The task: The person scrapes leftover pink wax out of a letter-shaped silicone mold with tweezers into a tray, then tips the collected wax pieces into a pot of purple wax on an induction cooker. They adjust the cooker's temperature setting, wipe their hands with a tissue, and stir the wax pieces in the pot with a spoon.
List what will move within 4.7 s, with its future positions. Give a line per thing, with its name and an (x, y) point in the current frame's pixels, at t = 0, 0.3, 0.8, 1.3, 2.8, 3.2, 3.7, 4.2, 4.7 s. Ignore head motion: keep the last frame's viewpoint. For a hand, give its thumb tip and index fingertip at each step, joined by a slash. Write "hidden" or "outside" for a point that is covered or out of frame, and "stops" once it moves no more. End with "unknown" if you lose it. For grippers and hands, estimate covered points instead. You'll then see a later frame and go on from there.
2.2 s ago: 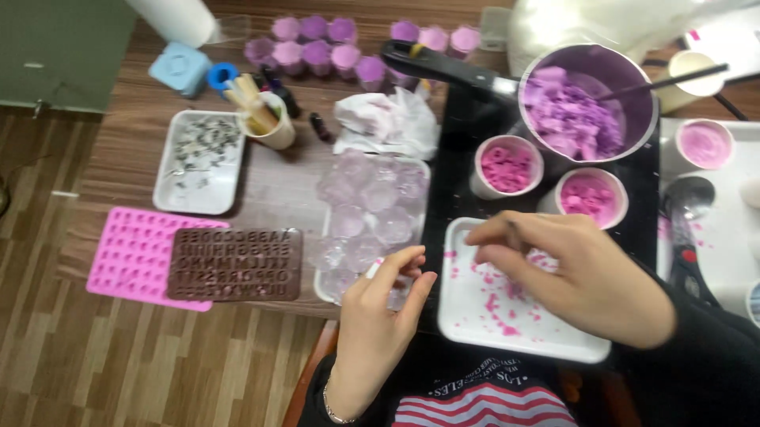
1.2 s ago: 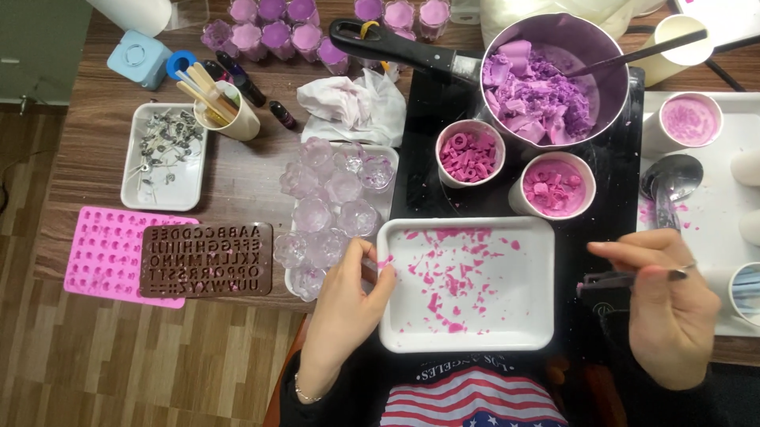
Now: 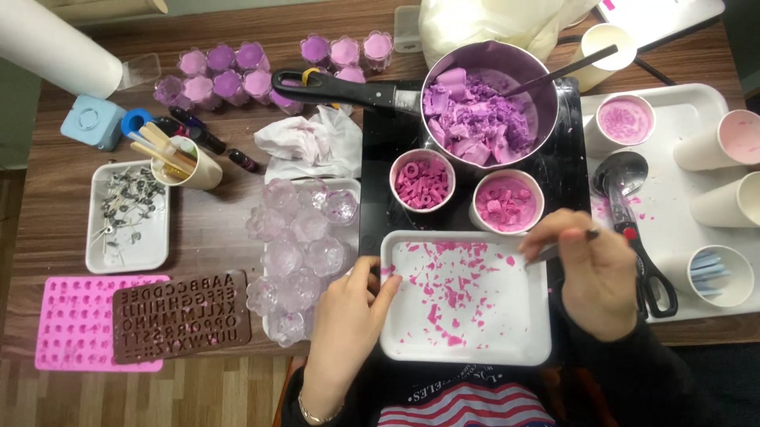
metal tweezers: (558, 246) (564, 224) (550, 212) (550, 220) hidden hidden outside outside outside
paper cup of dark pink wax letters: (422, 183) (422, 183) (422, 183) (430, 185) (716, 191) (708, 185) (719, 191) (721, 194) (686, 185)
paper cup of pink wax pieces: (507, 203) (507, 203) (514, 199) (513, 203) outside outside outside outside outside
left hand: (399, 279)/(382, 267) (408, 268)/(372, 273) (439, 222)/(374, 145) (456, 204)/(389, 134) (698, 223)/(747, 151) (688, 202)/(736, 153) (688, 196)/(743, 163) (685, 199)/(746, 160) (702, 239)/outside
right hand: (570, 235)/(532, 242) (563, 219)/(537, 223) (493, 234)/(534, 161) (494, 231)/(537, 164) outside (742, 238)/outside (734, 250)/outside (718, 251)/outside (719, 250)/outside

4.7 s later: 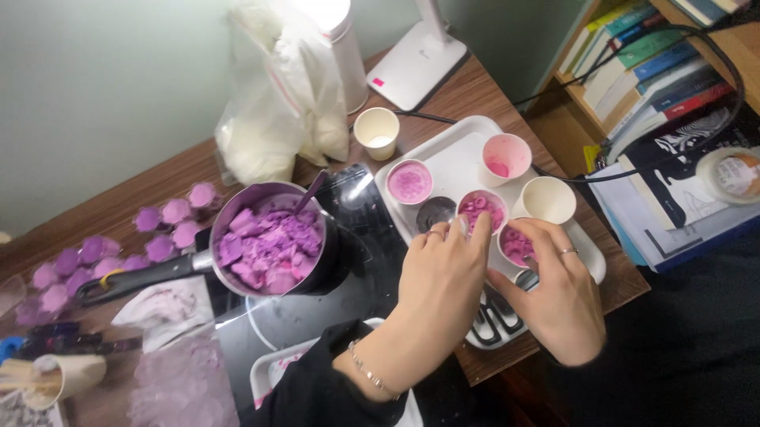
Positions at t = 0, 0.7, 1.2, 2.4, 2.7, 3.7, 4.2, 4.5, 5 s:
white tray with pink wax scraps: (327, 385) (342, 384) (337, 369) (427, 245) (378, 231) (238, 211) (239, 207) (237, 197) (238, 196)
metal tweezers: (531, 264) hidden hidden hidden hidden hidden (268, 101) (355, 175) (226, 216)
paper cup of pink wax pieces: (518, 243) (429, 291) stops
saucepan of purple wax: (272, 240) (272, 240) (272, 240) (252, 249) (245, 277) (241, 313) stops
left hand: (468, 273)/(479, 214) (244, 402)/(218, 378) (231, 406)/(230, 379) (202, 316)/(192, 295) (204, 342)/(189, 315) (147, 265)/(169, 245) (140, 259)/(164, 228) (130, 261)/(150, 229) (130, 264)/(144, 233)
right hand: (488, 274)/(514, 222) (377, 334)/(380, 304) (362, 299)/(360, 277) (464, 203)/(457, 184) (418, 180)/(420, 159) (210, 124)/(206, 112) (237, 114)/(272, 108) (353, 172)/(329, 160) (254, 228)/(240, 215)

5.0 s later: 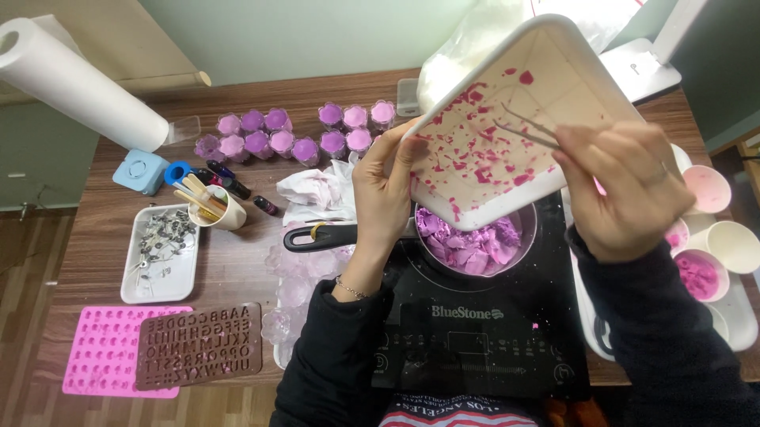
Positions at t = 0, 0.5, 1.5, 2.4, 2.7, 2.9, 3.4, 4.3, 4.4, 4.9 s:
white tray with pink wax scraps: (522, 125) (515, 122) (517, 129) (527, 135) (529, 132) (528, 130) (529, 127) (533, 131) (531, 131) (535, 139)
metal tweezers: (540, 134) (540, 131) (513, 163) (536, 158) (581, 146) (582, 159) (532, 162) (497, 197) (509, 192) (485, 181)
left hand: (414, 141)/(424, 121) (410, 141)/(419, 124) (425, 147)/(429, 124) (427, 153)/(431, 126) (422, 151)/(426, 123) (420, 151)/(424, 125) (423, 150)/(427, 122) (425, 153)/(428, 131) (427, 155)/(430, 133) (435, 154)/(439, 134)
right hand: (558, 154)/(564, 138) (557, 154)/(569, 136) (518, 168)/(505, 154) (568, 171)/(561, 163) (612, 174)/(607, 156) (608, 189)/(615, 180) (564, 182)/(564, 173) (528, 208)/(520, 195) (533, 196)/(529, 187) (513, 191)/(497, 183)

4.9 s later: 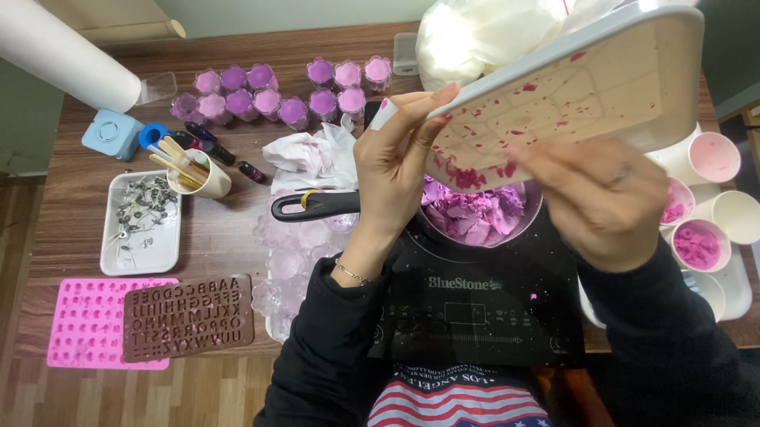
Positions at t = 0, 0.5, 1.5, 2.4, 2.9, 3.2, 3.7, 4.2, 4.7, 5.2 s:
white tray with pink wax scraps: (558, 100) (563, 96) (573, 109) (539, 88) (549, 83) (559, 85) (533, 87) stops
metal tweezers: (499, 148) (491, 128) (487, 171) (509, 191) (500, 189) (499, 177) (600, 146) (561, 171) (534, 176) (545, 144)
left hand: (443, 118)/(448, 95) (447, 121)/(451, 95) (456, 133)/(460, 100) (418, 127)/(418, 105) (433, 126)/(432, 102) (438, 130)/(438, 107) (416, 125)/(416, 102) stops
right hand: (529, 160)/(513, 150) (533, 144)/(516, 129) (524, 191)/(506, 177) (517, 205)/(508, 189) (511, 207)/(504, 190) (517, 194)/(510, 178) (616, 173)/(616, 159) (571, 185)/(574, 165) (538, 201)/(536, 182) (562, 171)/(562, 154)

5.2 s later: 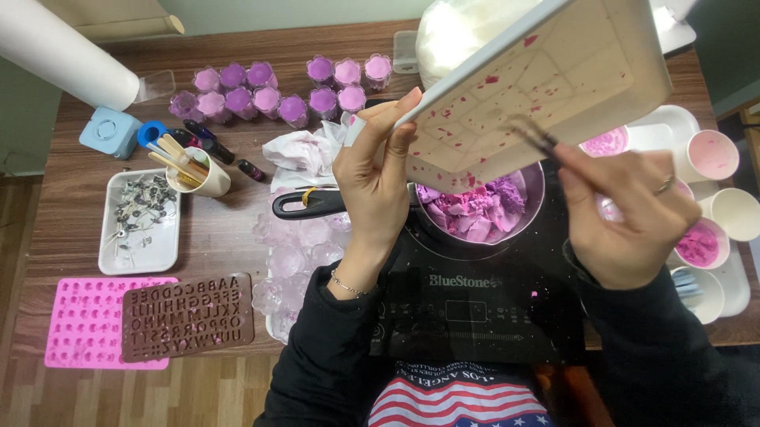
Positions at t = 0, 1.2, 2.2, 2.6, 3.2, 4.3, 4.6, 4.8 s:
white tray with pink wax scraps: (532, 89) (540, 102) (536, 96) (546, 100) (581, 121) (590, 118) (582, 117) (559, 106)
metal tweezers: (544, 142) (503, 131) (533, 139) (515, 162) (489, 169) (487, 171) (486, 172) (490, 198)
left hand: (415, 126)/(413, 100) (425, 130)/(428, 102) (423, 127)/(421, 95) (435, 130)/(434, 106) (460, 150)/(463, 121) (462, 150)/(469, 124) (459, 151)/(463, 119) (433, 140)/(442, 111)
right hand: (561, 169)/(561, 152) (548, 141)/(537, 124) (557, 154)/(553, 135) (529, 168)/(537, 167) (509, 177)/(511, 168) (513, 183)/(508, 177) (514, 179)/(508, 173) (506, 205)/(502, 199)

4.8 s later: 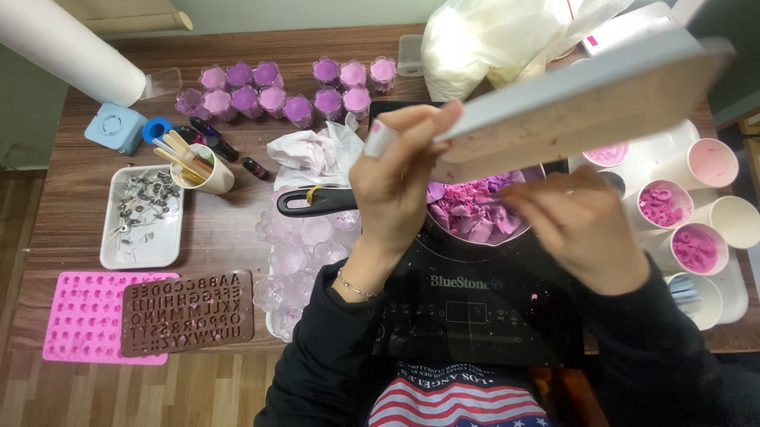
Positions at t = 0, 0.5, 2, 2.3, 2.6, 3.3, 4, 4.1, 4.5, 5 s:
white tray with pink wax scraps: (570, 107) (534, 89) (515, 85) (480, 103) (464, 145) (358, 321) (285, 363) (278, 360) (213, 357) (201, 307)
metal tweezers: (496, 198) (586, 137) (529, 191) (540, 175) (511, 175) (402, 294) (321, 320) (313, 318) (265, 303) (227, 268)
brown silicone alphabet mold: (188, 313) (188, 313) (188, 313) (188, 313) (188, 313) (188, 313) (188, 313) (188, 313) (188, 313) (154, 304)
left hand: (442, 139)/(452, 110) (419, 131)/(418, 99) (404, 128)/(401, 100) (377, 122)/(376, 100) (368, 149)/(370, 124) (274, 281)/(282, 275) (206, 331)/(216, 329) (195, 333)/(208, 330) (67, 367)/(118, 327) (121, 331)/(82, 331)
right hand: (512, 206)/(508, 200) (590, 151)/(602, 138) (543, 202)/(536, 188) (563, 183)/(562, 174) (533, 180)/(541, 170) (420, 298)/(415, 280) (335, 325)/(337, 311) (327, 324)/(330, 312) (279, 315)/(282, 297) (240, 274)/(242, 260)

